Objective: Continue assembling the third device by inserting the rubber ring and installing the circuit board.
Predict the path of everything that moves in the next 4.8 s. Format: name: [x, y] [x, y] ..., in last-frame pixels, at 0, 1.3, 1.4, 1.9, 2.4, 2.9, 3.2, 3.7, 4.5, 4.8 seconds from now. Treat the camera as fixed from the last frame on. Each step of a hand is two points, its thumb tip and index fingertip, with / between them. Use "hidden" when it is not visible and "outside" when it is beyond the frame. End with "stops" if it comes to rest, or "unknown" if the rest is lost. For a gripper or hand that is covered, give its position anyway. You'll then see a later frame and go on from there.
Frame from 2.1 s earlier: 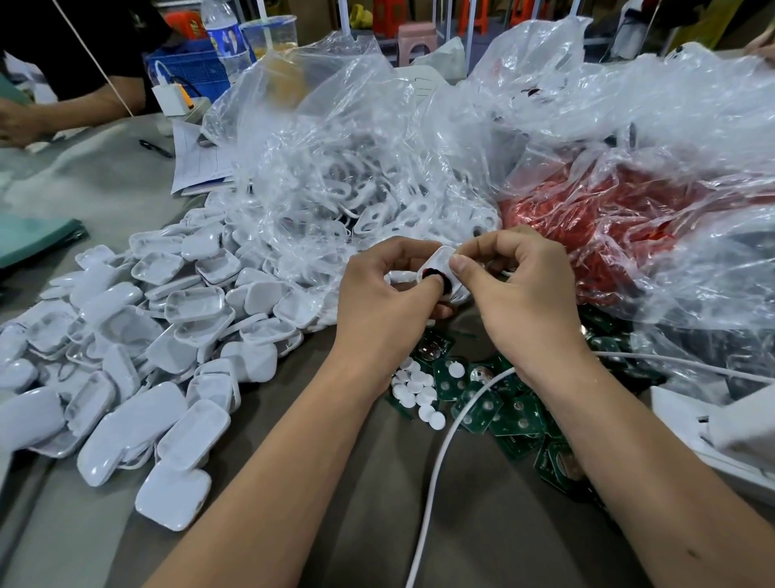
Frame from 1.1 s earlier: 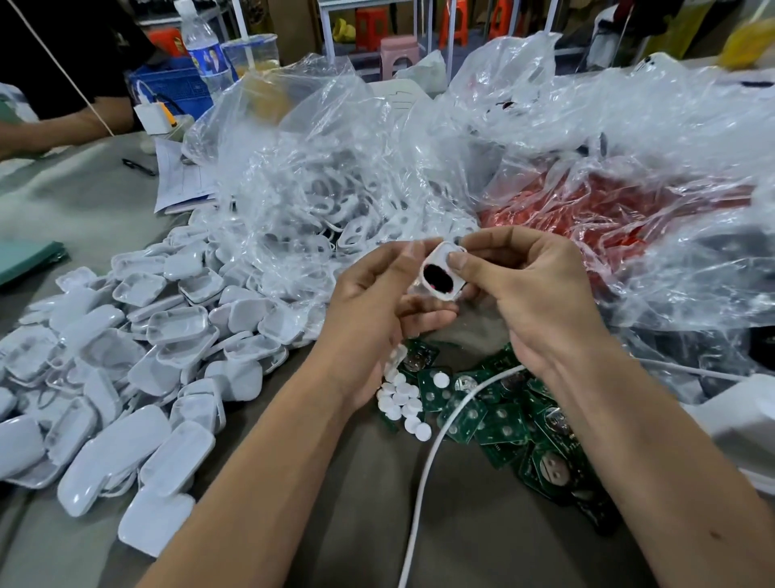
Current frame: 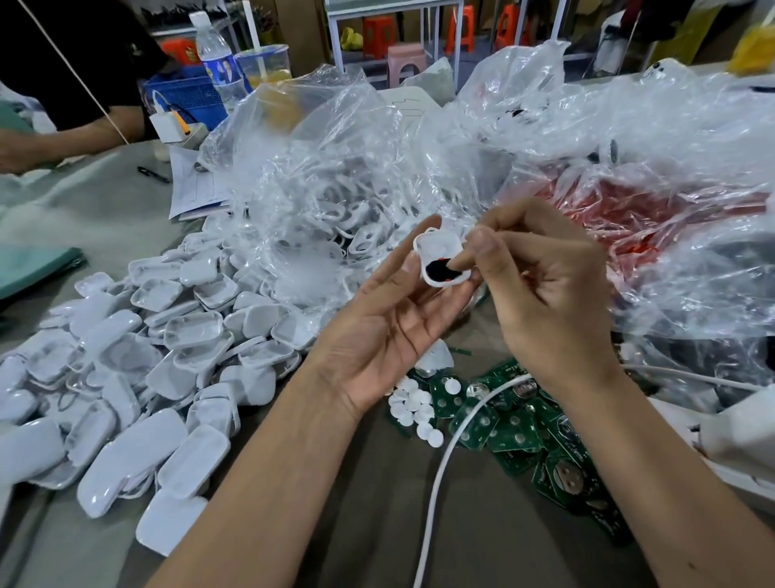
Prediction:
white plastic casing with red ring: [441, 257] [433, 253] [432, 253] [422, 265] [428, 269] [443, 289] [444, 291] [437, 297] [419, 293] [417, 292]
black oval insert: [442, 270] [434, 267] [434, 267] [427, 265] [436, 266] [444, 267] [439, 263] [459, 250] [439, 276] [436, 275]
small white round button: hidden hidden hidden hidden hidden hidden hidden [386, 292] [370, 287] hidden
left hand: [427, 259]/[447, 226] [417, 258]/[440, 213] [419, 260]/[443, 216] [414, 255]/[417, 258] [414, 262]/[420, 257] [427, 266]/[439, 273] [434, 293]/[430, 281] [435, 301]/[426, 292] [416, 295]/[408, 284] [415, 294]/[406, 283]
right hand: [477, 230]/[459, 263] [540, 227]/[487, 243] [525, 226]/[483, 245] [439, 258]/[440, 272] [442, 258]/[439, 271] [460, 280]/[442, 275] [457, 284]/[432, 263] [450, 267]/[473, 229] [441, 280]/[442, 261] [432, 284]/[438, 266]

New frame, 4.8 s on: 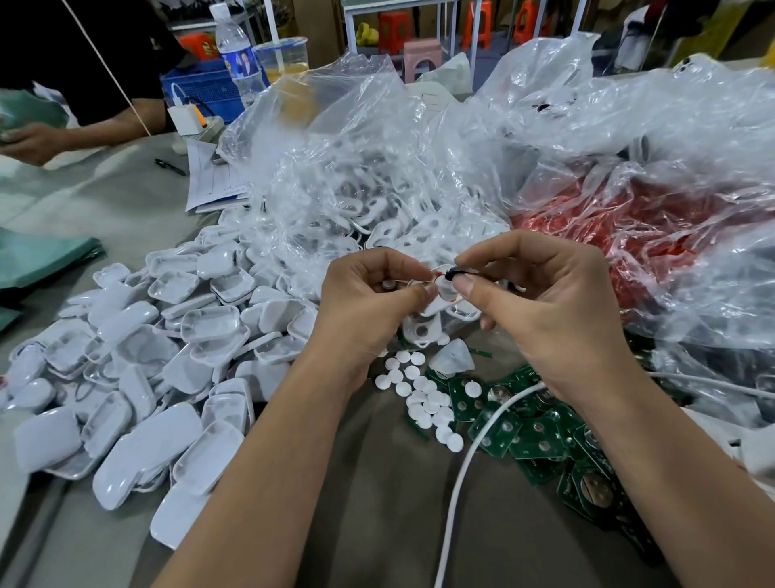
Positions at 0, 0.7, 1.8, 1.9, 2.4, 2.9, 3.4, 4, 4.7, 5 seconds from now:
white plastic casing with red ring: [438, 291] [438, 294] [375, 254] [375, 254] [383, 254] [627, 276] [774, 330] [748, 327] [416, 294] [419, 295]
black oval insert: [460, 273] [472, 268] hidden hidden [342, 429] stops
black oval insert: hidden hidden hidden hidden hidden hidden hidden hidden [467, 267] [451, 281]
left hand: [436, 293]/[427, 281] [438, 293]/[429, 281] [369, 265]/[360, 254] [369, 264]/[360, 253] [376, 265]/[367, 253] [614, 291]/[598, 271] [766, 334]/[744, 312] [743, 327]/[720, 306] [408, 289]/[394, 283] [410, 287]/[398, 285]
right hand: [456, 283]/[463, 264] [457, 273]/[466, 269] [336, 420]/[354, 422] [330, 418]/[348, 420] [400, 300]/[431, 358] [768, 233]/outside outside outside [462, 285]/[455, 255] [444, 303]/[446, 266]

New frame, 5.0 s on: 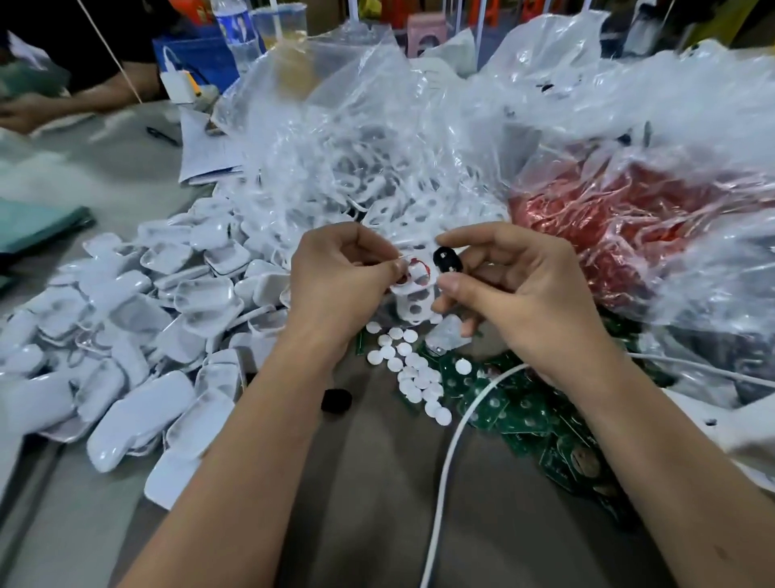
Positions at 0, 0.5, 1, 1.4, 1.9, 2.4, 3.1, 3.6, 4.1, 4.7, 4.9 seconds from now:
white plastic casing with red ring: [414, 274] [443, 278] [444, 280] [455, 286] [457, 282] [461, 287] [491, 309] stops
black oval insert: [447, 259] [466, 259] [470, 270] [466, 280] [468, 281] [469, 286] [504, 308] stops
small white round button: hidden [395, 269] [389, 268] [403, 272] [406, 275] [407, 274] [438, 274] [461, 274] hidden hidden hidden
left hand: [406, 265]/[393, 262] [442, 271]/[432, 268] [436, 270]/[426, 266] [448, 273]/[438, 270] [451, 271]/[440, 270] [455, 274]/[440, 272] [431, 261]/[435, 246] [444, 278]/[465, 253] [464, 297]/[490, 239] [506, 327]/[486, 287] [501, 330]/[483, 290]
right hand: [439, 281]/[442, 244] [470, 237]/[460, 254] [467, 266]/[469, 251] [460, 259]/[467, 262] [463, 256]/[471, 263] [464, 270]/[469, 269] [500, 290]/[515, 284] [471, 277]/[467, 260] [488, 259]/[487, 250] [491, 287]/[496, 284] [481, 291]/[485, 291]

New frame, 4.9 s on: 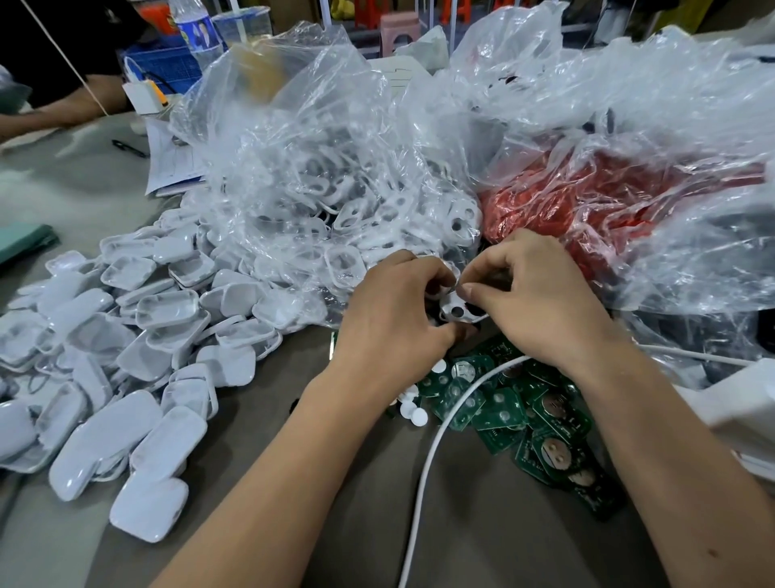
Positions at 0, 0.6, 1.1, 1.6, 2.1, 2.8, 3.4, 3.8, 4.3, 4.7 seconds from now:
white plastic casing with red ring: [460, 308] [453, 310] [465, 306] [466, 283] [455, 276] [449, 280] [448, 279] [447, 277] [444, 269] [444, 231]
black oval insert: [475, 308] [474, 306] [474, 304] [476, 284] [466, 276] [458, 281] [458, 280] [457, 278] [456, 268] [454, 260]
small white round button: hidden hidden [456, 307] [456, 284] [443, 279] [437, 281] [437, 279] [436, 277] [440, 260] [443, 246]
left hand: [475, 325]/[455, 286] [468, 324]/[457, 291] [471, 321]/[457, 289] [441, 298]/[427, 253] [439, 311]/[438, 262] [449, 311]/[436, 271] [451, 312]/[435, 273] [453, 311]/[438, 271] [447, 290]/[437, 265] [433, 255]/[434, 233]
right hand: [454, 287]/[457, 287] [452, 306]/[457, 301] [463, 327]/[458, 285] [468, 310]/[464, 265] [458, 306]/[448, 248] [453, 313]/[445, 278] [452, 310]/[446, 279] [456, 311]/[449, 275] [453, 292]/[434, 268] [452, 251]/[445, 238]

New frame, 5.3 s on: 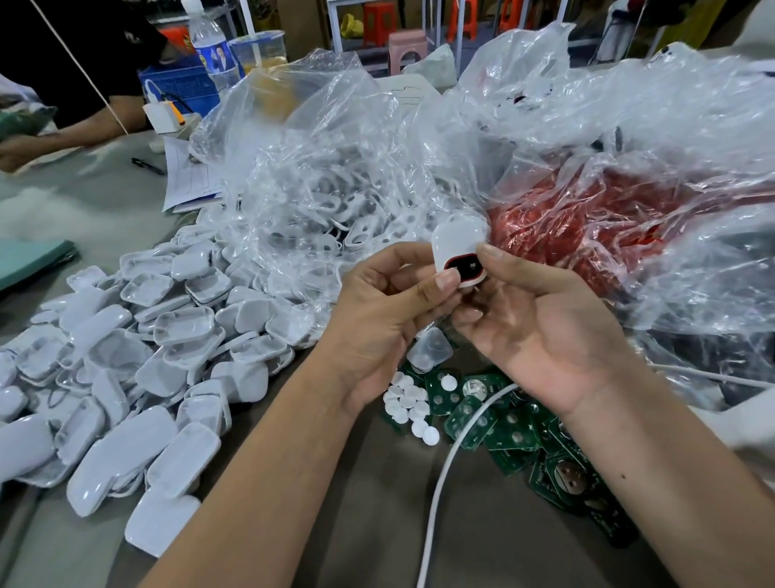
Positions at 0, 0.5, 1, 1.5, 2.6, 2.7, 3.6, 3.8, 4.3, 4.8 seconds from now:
white plastic casing with red ring: [460, 252] [451, 267] [445, 268] [374, 223] [447, 283] [448, 289] [451, 296] [450, 295] [452, 290] [458, 280]
black oval insert: [464, 267] [453, 279] [448, 277] [379, 231] [444, 296] [445, 302] [449, 308] [449, 308] [451, 303] [458, 292]
small white round button: [458, 240] [449, 253] [433, 279] [419, 303] hidden hidden [455, 283] [454, 284] [453, 278] [457, 267]
left hand: [456, 282]/[452, 255] [440, 271]/[438, 269] [433, 269]/[428, 267] [365, 231]/[358, 231] [437, 280]/[432, 283] [436, 284]/[434, 285] [438, 292]/[438, 295] [436, 291]/[438, 293] [441, 284]/[439, 289] [447, 280]/[450, 275]
right hand: [479, 255]/[441, 258] [469, 273]/[444, 262] [476, 268]/[460, 251] [440, 297]/[431, 277] [474, 282]/[466, 261] [477, 286]/[463, 266] [460, 290]/[457, 270] [459, 288]/[456, 268] [461, 279]/[460, 254] [477, 266]/[469, 249]

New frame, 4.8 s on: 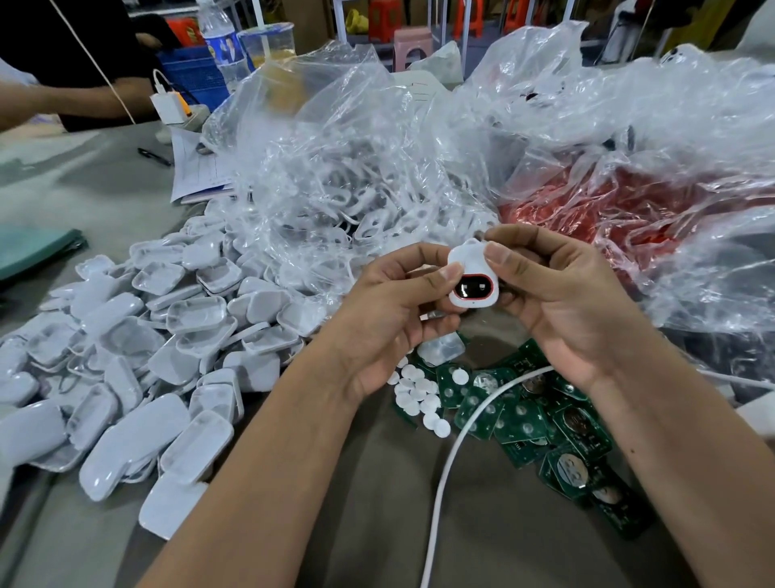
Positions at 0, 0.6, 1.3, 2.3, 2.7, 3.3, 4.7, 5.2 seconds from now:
white plastic casing with red ring: [472, 274] [464, 260] [448, 256] [465, 254] [453, 240] [434, 233] [443, 244] [441, 245]
black oval insert: [472, 286] [466, 275] hidden [476, 259] [461, 252] [442, 239] [443, 256] [441, 255]
small white round button: [472, 261] [462, 246] hidden hidden [445, 233] [425, 226] [443, 231] [441, 236]
left hand: [462, 274]/[464, 269] [454, 267]/[457, 258] [471, 258]/[477, 249] [454, 258]/[459, 236] [443, 244]/[460, 210] [423, 235]/[445, 214] [425, 234]/[469, 219] [421, 232]/[462, 235]
right hand: [493, 259]/[484, 244] [478, 262]/[486, 236] [473, 265]/[460, 234] [467, 274]/[460, 228] [494, 241]/[478, 244] [487, 237]/[479, 242] [497, 249]/[502, 244] [488, 231]/[475, 228]

